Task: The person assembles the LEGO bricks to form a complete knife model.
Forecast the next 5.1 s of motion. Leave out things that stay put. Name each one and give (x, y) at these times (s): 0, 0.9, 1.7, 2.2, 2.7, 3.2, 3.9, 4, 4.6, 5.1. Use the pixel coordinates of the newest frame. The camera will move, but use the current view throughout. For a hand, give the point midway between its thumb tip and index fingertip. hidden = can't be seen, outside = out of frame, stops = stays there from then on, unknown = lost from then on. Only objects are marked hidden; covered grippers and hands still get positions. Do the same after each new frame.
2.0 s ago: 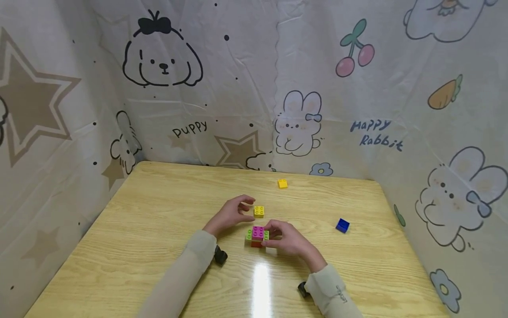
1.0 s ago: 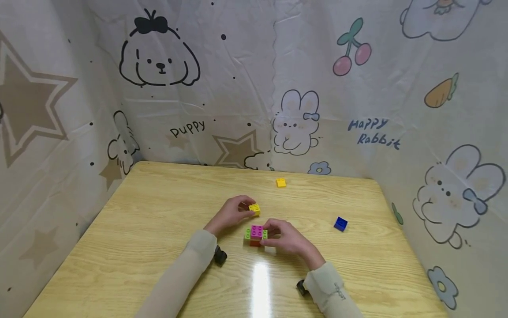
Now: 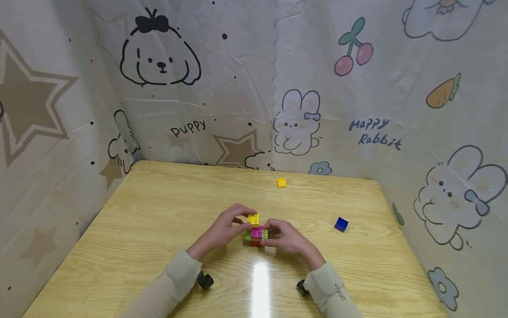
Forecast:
light yellow square LEGO brick: (253, 218) (258, 226) stops
left hand: (254, 217) (259, 225) stops

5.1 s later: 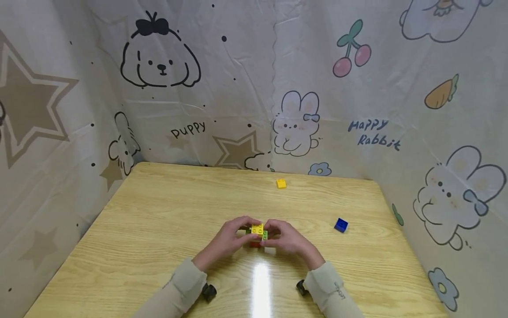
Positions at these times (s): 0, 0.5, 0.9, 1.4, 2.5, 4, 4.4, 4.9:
blue square LEGO brick: (341, 225) (341, 225) (341, 225) (341, 225) (341, 225) (332, 223) (320, 221) (308, 216)
right hand: (261, 236) (261, 236) (261, 236) (261, 236) (291, 217) (325, 220) (315, 217) (303, 213)

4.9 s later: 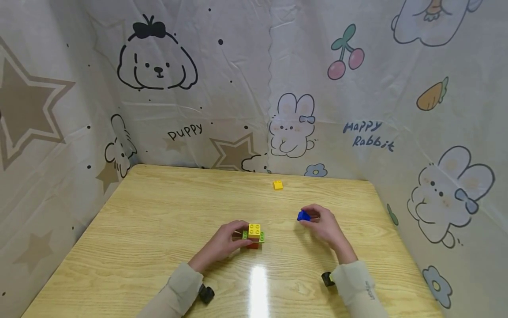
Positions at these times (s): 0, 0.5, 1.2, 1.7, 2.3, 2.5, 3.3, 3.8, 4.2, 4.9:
blue square LEGO brick: (304, 216) (293, 213) (288, 212) (282, 214) (278, 216) (277, 217) (272, 220) (265, 224) (260, 226) (256, 227)
right hand: (300, 213) (291, 210) (284, 210) (280, 211) (276, 213) (275, 215) (270, 219) (263, 223) (258, 225) (255, 226)

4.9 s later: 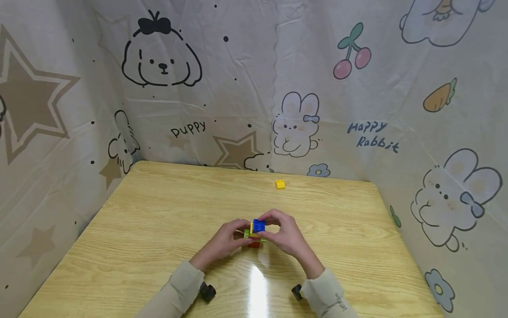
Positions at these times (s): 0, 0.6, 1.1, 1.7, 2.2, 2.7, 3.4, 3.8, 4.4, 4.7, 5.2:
right hand: (257, 225) (256, 224) (255, 225) (255, 225) (256, 225) (256, 225) (256, 225) (256, 225) (256, 224) (272, 192) (283, 178)

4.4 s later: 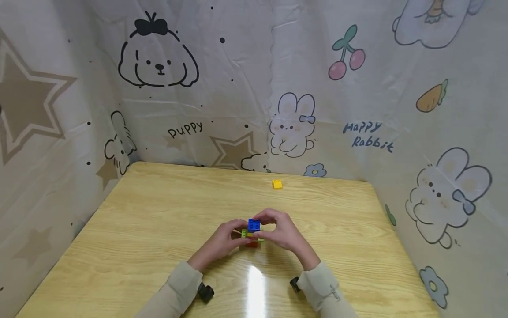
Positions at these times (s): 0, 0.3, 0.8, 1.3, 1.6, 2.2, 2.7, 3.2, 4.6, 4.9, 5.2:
golden yellow LEGO brick: (277, 185) (277, 185) (277, 185) (275, 184) (275, 186) (276, 189) (276, 192) (272, 197) (258, 219) stops
right hand: (253, 223) (269, 192) (280, 178) (273, 184) (273, 186) (273, 189) (273, 191) (269, 195) (257, 218) stops

